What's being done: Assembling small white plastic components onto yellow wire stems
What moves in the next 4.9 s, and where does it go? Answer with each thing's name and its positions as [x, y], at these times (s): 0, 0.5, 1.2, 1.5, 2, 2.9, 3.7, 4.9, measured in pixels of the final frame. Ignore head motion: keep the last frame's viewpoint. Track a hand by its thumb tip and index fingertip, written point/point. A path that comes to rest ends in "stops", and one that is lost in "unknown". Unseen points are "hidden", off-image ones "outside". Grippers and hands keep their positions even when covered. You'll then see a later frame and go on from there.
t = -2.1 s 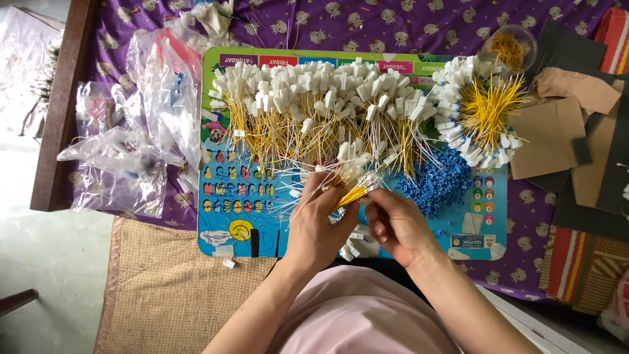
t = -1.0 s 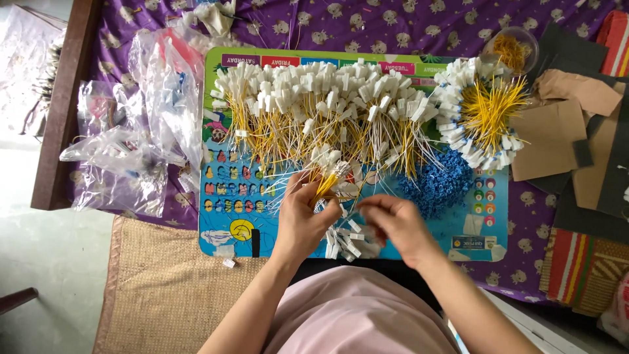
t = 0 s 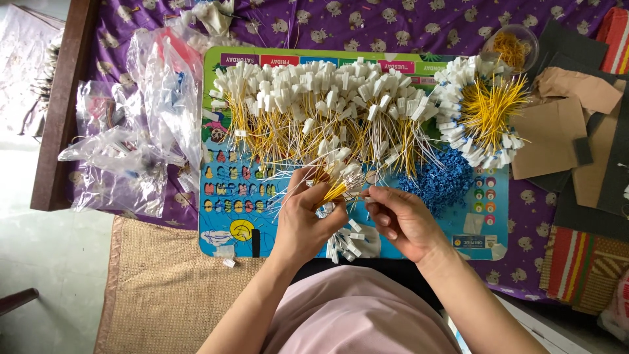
bundle of yellow wires with white connectors: [336, 179] [346, 184] [319, 171] [316, 170] [327, 172] [341, 177] [316, 165] [330, 175]
white connector with short wire: hidden hidden hidden [376, 221] [375, 194] [366, 192] hidden hidden
left hand: [341, 205]/[337, 203] [353, 203]/[351, 203] [329, 187]/[323, 197] [327, 185]/[321, 195] [338, 191]/[329, 200] [350, 199]/[342, 202] [321, 178]/[318, 191] [325, 201]/[324, 211]
right hand: [373, 190]/[365, 195] [364, 198]/[359, 203] [329, 234]/[332, 235] [362, 194]/[361, 203] [373, 199]/[367, 185] [370, 187]/[362, 192] [357, 191]/[353, 190] [356, 195]/[348, 187]

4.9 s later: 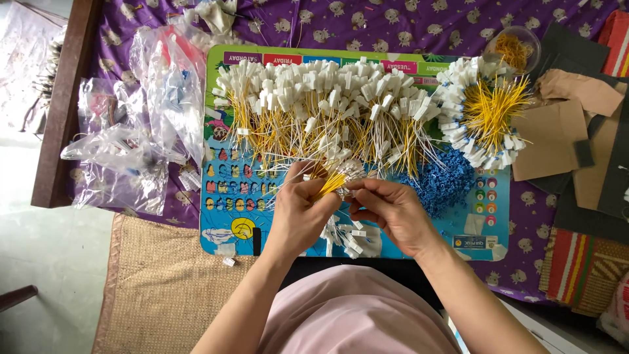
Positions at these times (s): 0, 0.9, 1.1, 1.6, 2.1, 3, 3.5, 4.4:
left hand: [329, 200]/[327, 210] [331, 198]/[337, 207] [333, 199]/[335, 209] [330, 198]/[333, 210] [341, 193]/[339, 204] [331, 182]/[322, 196] [341, 193]/[334, 199] [346, 200]/[343, 197]
right hand: [359, 194]/[351, 186] [359, 193]/[352, 180] [360, 194]/[358, 181] [363, 189]/[363, 182] [359, 192]/[360, 186] [359, 210]/[358, 208] [363, 214]/[357, 206] [365, 193]/[362, 199]

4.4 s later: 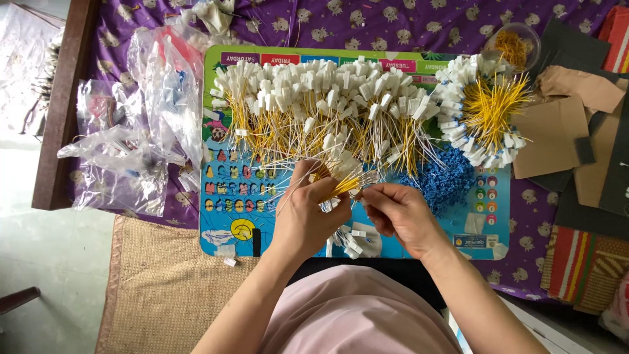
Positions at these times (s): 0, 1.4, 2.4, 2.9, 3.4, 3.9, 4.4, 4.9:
bundle of yellow wires with white connectors: [343, 176] [330, 172] [351, 180] [356, 182] [331, 169] [312, 156] [325, 167] [329, 171]
white connector with short wire: hidden [359, 226] [375, 193] hidden hidden hidden hidden hidden
left hand: [345, 201]/[341, 198] [334, 195]/[327, 202] [353, 206]/[351, 201] [356, 205]/[358, 200] [334, 184]/[334, 186] [312, 170]/[319, 178] [329, 188]/[325, 197] [342, 189]/[336, 191]
right hand: [364, 193]/[361, 199] [356, 233]/[353, 226] [370, 176]/[376, 200] [371, 177]/[365, 207] [367, 172]/[356, 196] [348, 233]/[346, 219] [357, 193]/[351, 179] [364, 189]/[357, 188]

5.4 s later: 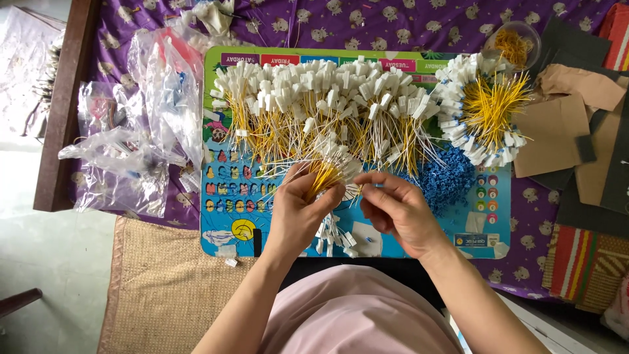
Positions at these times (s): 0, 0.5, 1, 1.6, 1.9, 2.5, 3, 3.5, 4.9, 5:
bundle of yellow wires with white connectors: [328, 170] [334, 171] [341, 175] [323, 167] [327, 168] [342, 175] [343, 174] [335, 173] stops
white connector with short wire: hidden hidden hidden [349, 240] [357, 233] [365, 192] hidden hidden hidden hidden
left hand: [338, 187]/[334, 191] [344, 190]/[334, 197] [353, 193]/[347, 197] [332, 192]/[327, 192] [333, 195]/[332, 198] [346, 202]/[340, 205] [350, 202]/[343, 210] [339, 197]/[333, 207] [344, 195]/[336, 200] [346, 197]/[338, 201]
right hand: [366, 189]/[356, 181] [371, 186]/[364, 187] [361, 190]/[357, 191] [350, 247]/[354, 238] [353, 238]/[356, 232] [372, 193]/[362, 194] [363, 196]/[354, 194] [357, 190]/[349, 187] [371, 191]/[360, 189] [370, 189]/[359, 189]

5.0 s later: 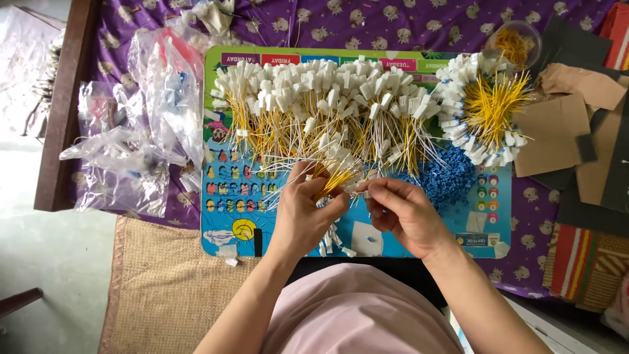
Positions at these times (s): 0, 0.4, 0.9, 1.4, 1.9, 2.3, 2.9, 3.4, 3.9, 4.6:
bundle of yellow wires with white connectors: [337, 171] [341, 170] [348, 174] [323, 164] [333, 172] [344, 177] [350, 180] [351, 182] [351, 182] [322, 164]
left hand: [347, 197]/[339, 201] [348, 198]/[341, 201] [353, 202]/[344, 207] [328, 181]/[321, 196] [336, 198]/[329, 204] [348, 201]/[341, 204] [353, 204]/[353, 201] [362, 202]/[358, 202] [362, 202]/[353, 206] [324, 175]/[322, 191]
right hand: [371, 189]/[360, 189] [374, 186]/[363, 186] [361, 194]/[353, 194] [348, 255]/[352, 243] [369, 207]/[363, 203] [379, 191]/[369, 192] [376, 191]/[372, 197] [369, 192]/[365, 202] [367, 191]/[363, 201] [338, 225]/[340, 227]

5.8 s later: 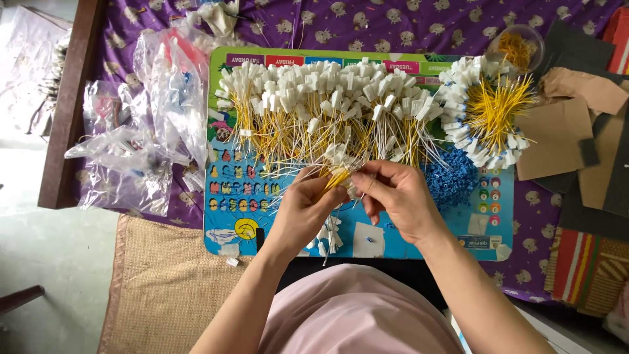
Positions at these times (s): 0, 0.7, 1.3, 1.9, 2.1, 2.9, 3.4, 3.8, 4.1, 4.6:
bundle of yellow wires with white connectors: [339, 170] [334, 167] [330, 166] [330, 166] [331, 168] [339, 167] [324, 168] [330, 172] [341, 176] [334, 174]
left hand: [346, 188]/[350, 197] [344, 184]/[338, 200] [337, 184]/[333, 191] [334, 186]/[326, 198] [334, 190]/[324, 203] [343, 187]/[340, 199] [330, 183]/[333, 183] [336, 190]/[338, 189] [352, 196]/[352, 195] [339, 196]/[333, 204]
right hand: [356, 177]/[352, 180] [360, 176]/[356, 168] [362, 177]/[357, 173] [372, 179]/[363, 166] [370, 183]/[361, 170] [363, 184]/[355, 170] [334, 221]/[331, 216] [359, 206]/[350, 200] [362, 186]/[356, 183] [362, 187]/[357, 184]

